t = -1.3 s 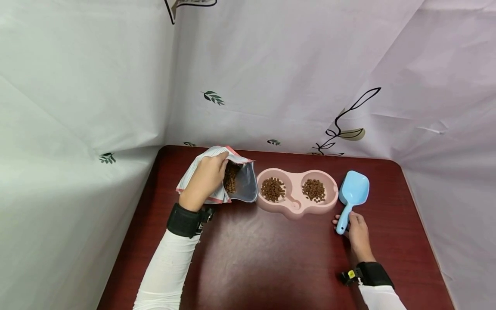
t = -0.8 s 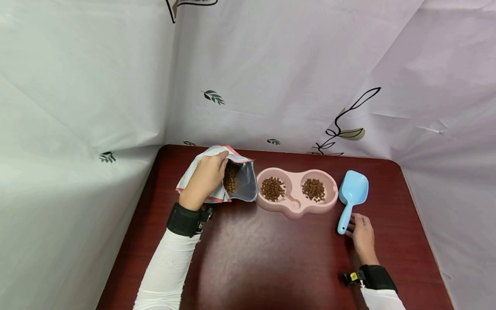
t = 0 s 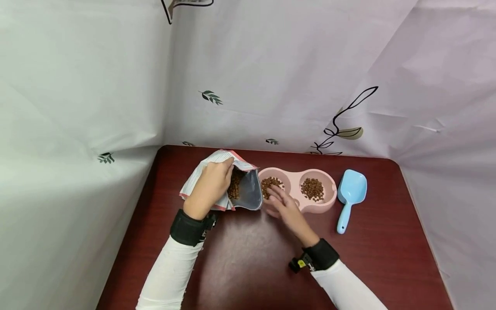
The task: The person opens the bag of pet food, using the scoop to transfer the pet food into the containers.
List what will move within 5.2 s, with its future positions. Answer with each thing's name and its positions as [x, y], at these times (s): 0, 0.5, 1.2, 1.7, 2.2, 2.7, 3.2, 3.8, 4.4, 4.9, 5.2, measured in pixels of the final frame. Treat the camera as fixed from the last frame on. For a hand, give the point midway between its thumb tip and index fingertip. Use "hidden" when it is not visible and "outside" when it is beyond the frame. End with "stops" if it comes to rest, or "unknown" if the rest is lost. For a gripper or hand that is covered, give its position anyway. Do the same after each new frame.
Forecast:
red and white pet food bag: [222, 182] [228, 191] [224, 200] [222, 202] [219, 215] [239, 217] [259, 212] stops
left hand: [234, 163] [238, 172] [209, 215] [199, 216] [181, 212] [202, 197] [224, 183] [228, 178] [231, 181] [237, 181] [244, 185]
right hand: [274, 192] [262, 200] [252, 211] [250, 193] [247, 203] [274, 206] [302, 198] [304, 191] stops

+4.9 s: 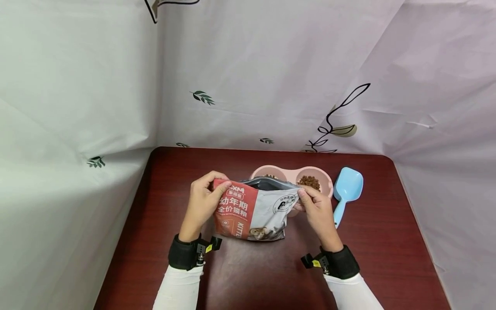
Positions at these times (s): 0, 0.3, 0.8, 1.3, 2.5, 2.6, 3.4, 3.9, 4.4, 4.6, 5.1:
left hand: [230, 182] [238, 186] [242, 185] [247, 187] stops
right hand: [299, 189] [299, 189] [299, 189] [300, 190] [294, 188] [293, 187] [282, 189] [274, 189] [275, 190] [270, 190] [265, 191]

